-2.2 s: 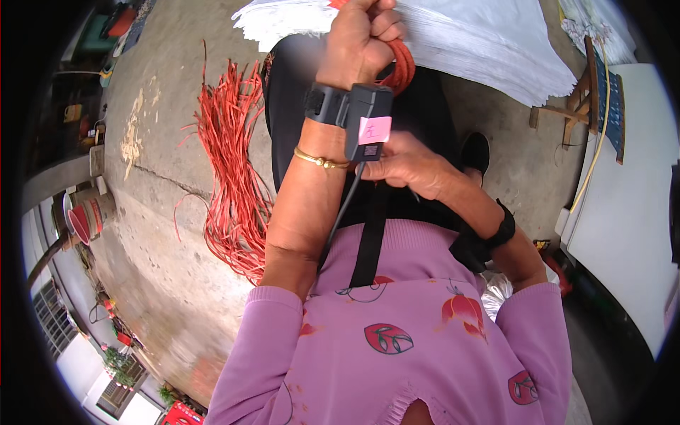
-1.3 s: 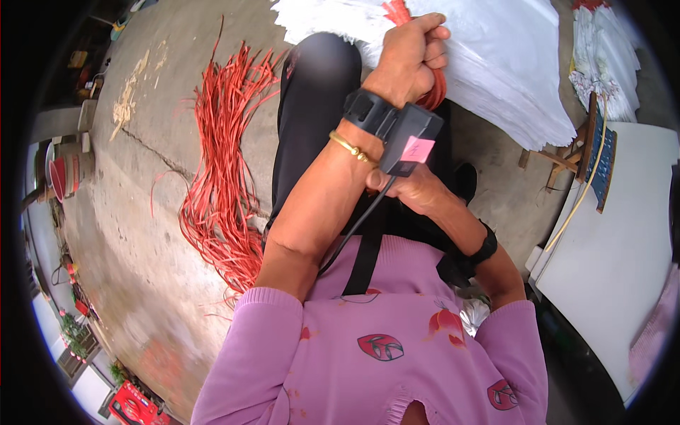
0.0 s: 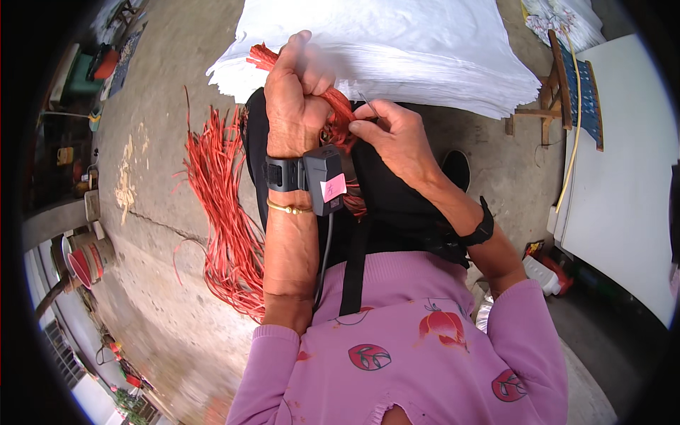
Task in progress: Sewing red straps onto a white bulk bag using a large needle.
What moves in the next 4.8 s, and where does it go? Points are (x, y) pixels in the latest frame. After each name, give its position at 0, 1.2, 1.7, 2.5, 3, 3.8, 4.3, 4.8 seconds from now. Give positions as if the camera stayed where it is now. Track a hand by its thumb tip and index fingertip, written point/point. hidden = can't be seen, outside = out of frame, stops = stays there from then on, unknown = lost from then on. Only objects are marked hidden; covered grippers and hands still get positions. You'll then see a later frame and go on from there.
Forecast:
small bundle of red straps: (336, 104) (359, 128) (304, 108) (325, 57) (364, 60) (364, 63) (361, 62) (369, 65)
large metal needle: (361, 99) hidden (422, 92) (403, 106) (421, 59) (419, 72) (423, 64) (423, 76)
left hand: (300, 36)/(314, 35) (353, 33)/(387, 41) (241, 37)/(265, 30) (378, 42)/(381, 37) (413, 67)/(417, 68) (414, 74)/(416, 71) (415, 72)/(411, 73) (419, 79)/(417, 82)
right hand: (359, 126)/(363, 120) (367, 160)/(343, 154) (426, 107)/(424, 108) (405, 124)/(401, 130) (440, 70)/(431, 64) (423, 82)/(428, 83) (440, 73)/(442, 68) (441, 84)/(444, 79)

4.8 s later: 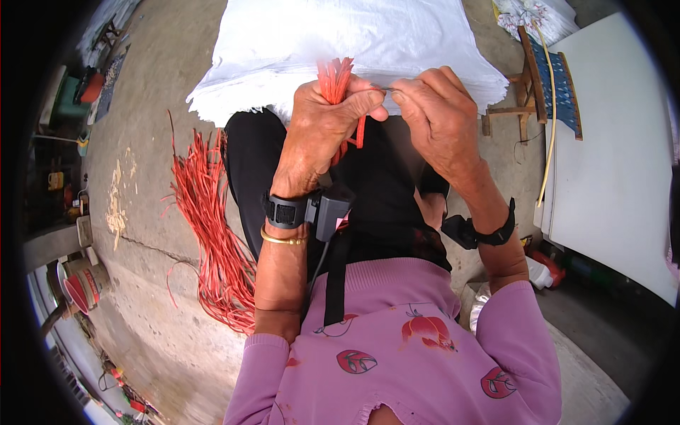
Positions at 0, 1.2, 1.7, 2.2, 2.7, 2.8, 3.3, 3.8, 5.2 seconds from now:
small bundle of red straps: (335, 84) (300, 73) (390, 60) (395, 53) (381, 33) (387, 33) (414, 36) (361, 16) (383, 36)
large metal needle: (387, 89) hidden (433, 58) (433, 63) (456, 9) (421, 22) (471, 16) (389, 4) hidden
single red strap: (360, 132) (414, 116) (421, 96) (416, 101) (433, 97) (423, 100) (443, 91) (410, 116) (427, 110)
white woven bag: (346, 30) (346, 30) (359, 5) (360, 1) outside outside outside outside outside
left hand: (383, 93)/(382, 95) (353, 62)/(354, 66) (404, 71)/(393, 61) (409, 63)/(401, 54) (395, 42)/(383, 43) (396, 37)/(384, 36) (421, 44)/(418, 27) (388, 11)/(387, 35) (373, 38)/(379, 23)
right hand: (406, 95)/(407, 90) (508, 61)/(480, 77) (454, 59)/(473, 66) (450, 65)/(470, 72) (458, 28)/(470, 39) (438, 30)/(454, 34) (484, 46)/(494, 37) (412, 40)/(415, 29) (415, 29)/(429, 53)

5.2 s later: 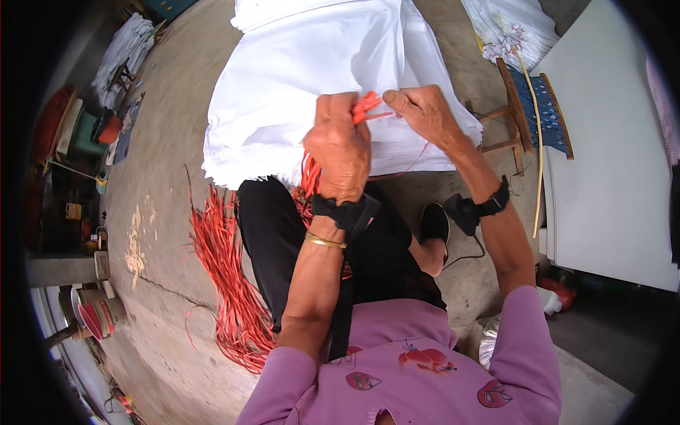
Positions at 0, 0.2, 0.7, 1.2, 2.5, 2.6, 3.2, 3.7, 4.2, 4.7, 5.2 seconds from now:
small bundle of red straps: (361, 108) (324, 163) (311, 111) (301, 115) (302, 137) (301, 136) (307, 152) (298, 153) (292, 160) (264, 136) (276, 136)
large metal needle: hidden (338, 92) (349, 108) (305, 90) (306, 111) (306, 112) (294, 93) (295, 104) (300, 104) (303, 118) (288, 109)
single red strap: (409, 168) (400, 167) (379, 166) (375, 170) (375, 172) (376, 171) (370, 166) (371, 164) stops
white woven bag: (324, 69) (314, 68) (313, 68) (307, 66) (306, 69) (304, 68) (301, 66) stops
left hand: (354, 110)/(356, 98) (370, 120)/(373, 105) (317, 114)/(312, 108) (303, 118)/(297, 104) (289, 111)/(303, 120) (285, 112)/(301, 120) (284, 112)/(296, 119) (274, 115)/(276, 126) (244, 127)/(255, 142) (274, 116)/(279, 118) (287, 114)/(305, 119)
right hand: (389, 96)/(408, 113) (370, 85)/(382, 117) (377, 103)/(414, 108) (329, 91)/(365, 112) (325, 114)/(357, 114) (324, 113)/(356, 114) (314, 91)/(343, 110) (314, 103)/(351, 111) (319, 97)/(358, 100) (314, 111)/(348, 109) (304, 100)/(345, 109)

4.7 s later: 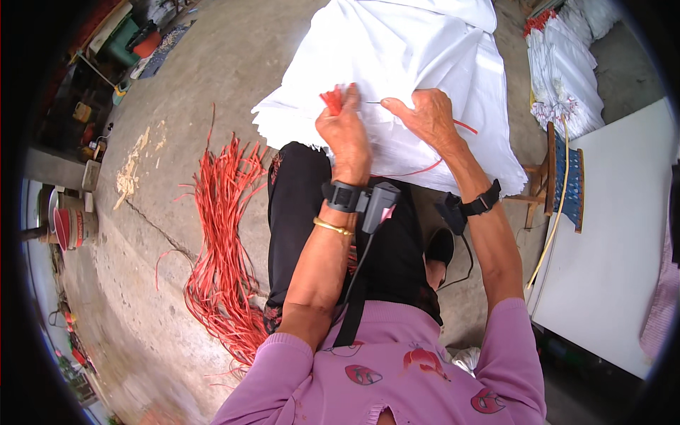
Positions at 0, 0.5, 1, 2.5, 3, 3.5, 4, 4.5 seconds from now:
small bundle of red straps: (335, 104) (347, 108) (373, 88) (359, 85) (350, 84) (387, 95) (364, 90) (401, 89)
large metal needle: (374, 103) (367, 89) (396, 51) (391, 73) (386, 95) (393, 89) (400, 82) (405, 91)
single red strap: (427, 168) (425, 168) (435, 159) (417, 154) (417, 156) (424, 149) (422, 150) (425, 143)
white woven bag: (393, 55) (393, 55) (395, 46) (398, 49) (394, 51) (400, 50) (397, 50) (417, 56)
left hand: (353, 89)/(356, 94) (367, 93)/(383, 106) (396, 100)/(364, 62) (365, 89)/(365, 88) (363, 87)/(363, 81) (403, 96)/(388, 79) (381, 91)/(381, 90) (411, 93)/(400, 79)
right hand: (389, 102)/(419, 113) (389, 88)/(418, 112) (419, 57)/(422, 78) (417, 77)/(442, 96) (413, 91)/(441, 102) (410, 67)/(433, 89) (427, 81)/(460, 95) (430, 89)/(446, 88)

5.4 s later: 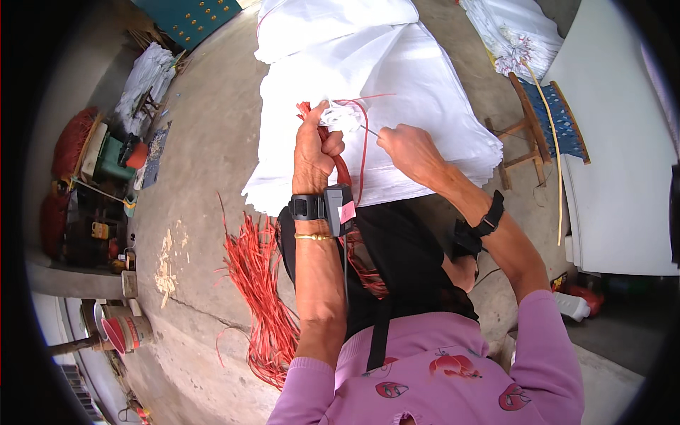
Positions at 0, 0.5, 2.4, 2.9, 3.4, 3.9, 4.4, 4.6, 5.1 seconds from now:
small bundle of red straps: (331, 151) (334, 159) (329, 166) (328, 182) (338, 185) (330, 186) (349, 193) (351, 189) (336, 206)
large metal needle: (371, 132) (370, 173) hidden hidden hidden hidden hidden hidden hidden
single red strap: (364, 138) (335, 143) (347, 125) outside outside hidden hidden hidden hidden
white woven bag: (351, 72) (334, 79) (329, 72) outside outside outside hidden hidden hidden
long thin bamboo stick: (557, 149) (557, 149) (492, 156) outside (451, 18) outside (540, 96) (563, 142) (551, 159)
left hand: (325, 99)/(328, 118) (301, 113)/(306, 109) (302, 125)/(300, 132) (315, 138)/(311, 135) (331, 151)/(333, 150) (348, 170)/(350, 167) (331, 153)/(346, 150) (320, 154)/(350, 147) (290, 164)/(320, 154)
right hand: (386, 139)/(394, 138) (383, 174)/(382, 185) (588, 275)/(584, 282) (444, 36)/(452, 47) (529, 113)/(528, 120) (378, 18)/(381, 22) (576, 188)/(574, 195) (582, 212)/(585, 212) (367, 227)/(371, 217)

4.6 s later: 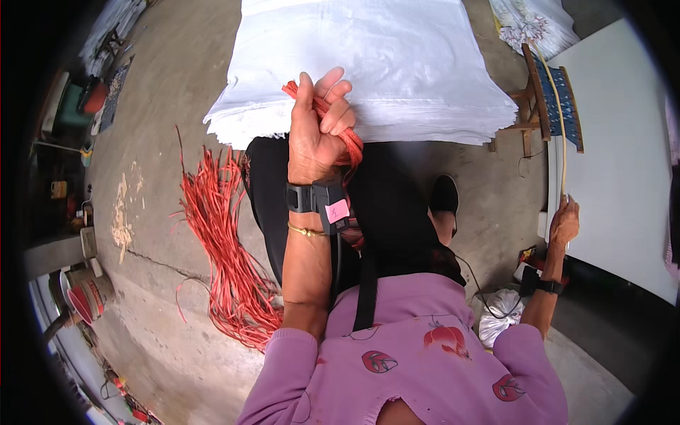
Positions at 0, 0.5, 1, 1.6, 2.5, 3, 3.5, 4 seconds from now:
small bundle of red straps: (338, 122) (319, 141) (311, 139) (351, 114) (352, 108) (355, 111) (317, 105) (333, 103)
large metal needle: hidden hidden hidden hidden (408, 92) (404, 97) (400, 101) (497, 82)
single red strap: hidden hidden (342, 187) (404, 175) (371, 158) (370, 163) (365, 159) (428, 163)
long thin bamboo stick: (562, 122) (556, 134) stops
left hand: (305, 76)/(344, 71) (266, 84)/(307, 74) (247, 88)/(279, 79) (379, 103)/(391, 120) (391, 110)/(395, 116) (393, 112)/(397, 118) (358, 93)/(363, 96) (371, 87)/(373, 90)
right hand: (566, 193)/(568, 193) (353, 170)/(359, 158) (341, 173)/(344, 173) (429, 137)/(424, 149) (427, 109)/(420, 103) (418, 111)/(415, 102) (416, 133)/(417, 122) (499, 91)/(474, 104)

